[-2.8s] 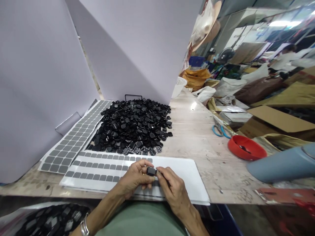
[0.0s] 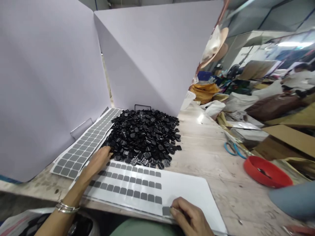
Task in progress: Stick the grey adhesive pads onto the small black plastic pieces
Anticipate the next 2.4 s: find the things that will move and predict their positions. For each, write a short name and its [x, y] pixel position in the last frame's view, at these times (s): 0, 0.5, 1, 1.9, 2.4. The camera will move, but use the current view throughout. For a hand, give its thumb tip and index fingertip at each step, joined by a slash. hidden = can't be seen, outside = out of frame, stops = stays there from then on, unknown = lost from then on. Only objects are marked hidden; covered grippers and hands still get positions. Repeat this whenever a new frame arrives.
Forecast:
small black plastic piece: hidden [150, 178] [158, 187] [161, 188] [161, 189]
grey adhesive pad: [166, 211] [151, 201] [160, 201] [162, 187] [162, 188]
left hand: [112, 152]/[113, 153] [150, 178]/[148, 173] [162, 195]/[161, 183] [167, 196]/[163, 183] [168, 195]/[164, 185]
right hand: [172, 206]/[175, 216] [159, 199]/[153, 182] [162, 207]/[155, 187] [171, 192]/[165, 186] [171, 193]/[163, 190]

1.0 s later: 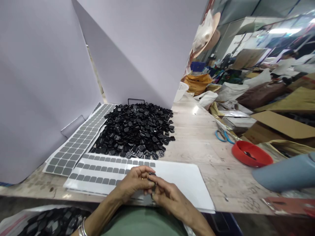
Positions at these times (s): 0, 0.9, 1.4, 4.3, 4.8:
grey adhesive pad: [153, 188] [155, 176] [154, 176] hidden hidden
right hand: [155, 193]/[149, 176] [163, 179]/[158, 174] [163, 180]/[156, 178] unknown

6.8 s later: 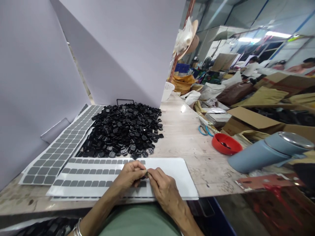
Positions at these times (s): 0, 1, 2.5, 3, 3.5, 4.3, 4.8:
small black plastic piece: hidden hidden hidden hidden [127, 173] [138, 172] [139, 173]
grey adhesive pad: hidden hidden hidden hidden [137, 183] [141, 192] [144, 171]
left hand: [148, 170]/[145, 170] [140, 176]/[146, 180] [111, 153]/[115, 151] [116, 150]/[117, 150] [132, 181]/[135, 167] [142, 179]/[144, 168] [143, 179]/[145, 168]
right hand: [153, 175]/[147, 174] [150, 161]/[149, 163] unknown

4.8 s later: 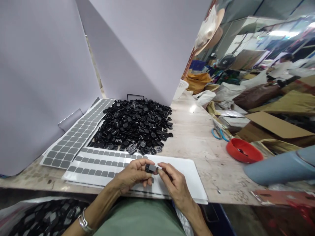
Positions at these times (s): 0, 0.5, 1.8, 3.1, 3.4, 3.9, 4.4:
small black plastic piece: hidden hidden hidden [132, 150] [142, 159] [147, 168] [148, 169]
grey adhesive pad: hidden hidden hidden [154, 174] [150, 174] [152, 175] [149, 168]
left hand: [153, 175]/[155, 164] [154, 176]/[157, 165] [149, 161]/[148, 160] [134, 152]/[133, 149] [145, 163]/[142, 158] [149, 175]/[150, 164] [151, 176]/[150, 165]
right hand: [161, 170]/[158, 165] [160, 172]/[155, 170] [167, 177]/[164, 180] [161, 174]/[159, 177] [155, 173]/[150, 161] [158, 174]/[152, 166] [158, 170]/[152, 167]

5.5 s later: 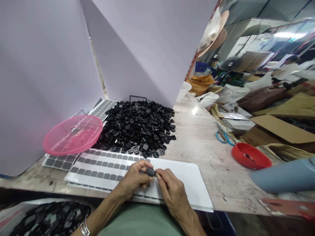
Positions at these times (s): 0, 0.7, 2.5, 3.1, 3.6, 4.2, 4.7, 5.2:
grey adhesive pad: hidden hidden [148, 170] [146, 174] [144, 182] [147, 171] [144, 174] [142, 176]
left hand: [154, 179]/[152, 168] [156, 176]/[153, 170] [72, 193]/[74, 186] [117, 146]/[120, 147] [144, 173]/[146, 170] [146, 180]/[147, 167] [143, 183]/[149, 170] [146, 184]/[150, 172]
right hand: [160, 175]/[154, 173] [159, 177]/[153, 175] [153, 167]/[156, 174] [151, 175]/[150, 176] [147, 186]/[142, 170] [154, 173]/[150, 166] [152, 176]/[146, 175] [151, 179]/[145, 178]

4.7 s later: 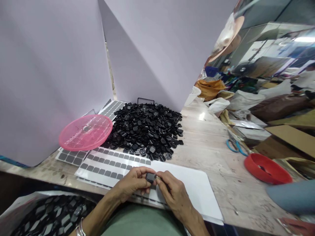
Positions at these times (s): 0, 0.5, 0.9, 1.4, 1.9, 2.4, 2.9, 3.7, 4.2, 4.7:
small black plastic piece: [150, 178] [150, 179] [146, 171] hidden hidden hidden hidden hidden hidden hidden
small black plastic piece: hidden hidden hidden hidden hidden hidden [155, 170] [156, 178] [155, 177] [157, 180]
grey adhesive pad: hidden hidden hidden hidden [159, 186] [163, 180] [155, 185] [158, 192] [163, 176] [159, 179]
left hand: [151, 185]/[156, 173] [154, 187]/[157, 176] [148, 164]/[149, 163] [151, 167]/[153, 165] [150, 157]/[143, 160] [155, 158]/[152, 157] [157, 169]/[154, 171] [159, 172]/[157, 170] [161, 184]/[159, 173] [161, 188]/[162, 176]
right hand: [160, 179]/[154, 178] [159, 182]/[153, 180] [169, 179]/[167, 181] [160, 175]/[159, 177] [164, 185]/[167, 191] [168, 180]/[166, 181] [161, 183]/[156, 170] [163, 189]/[156, 174] [171, 180]/[167, 174] [168, 183]/[162, 181]

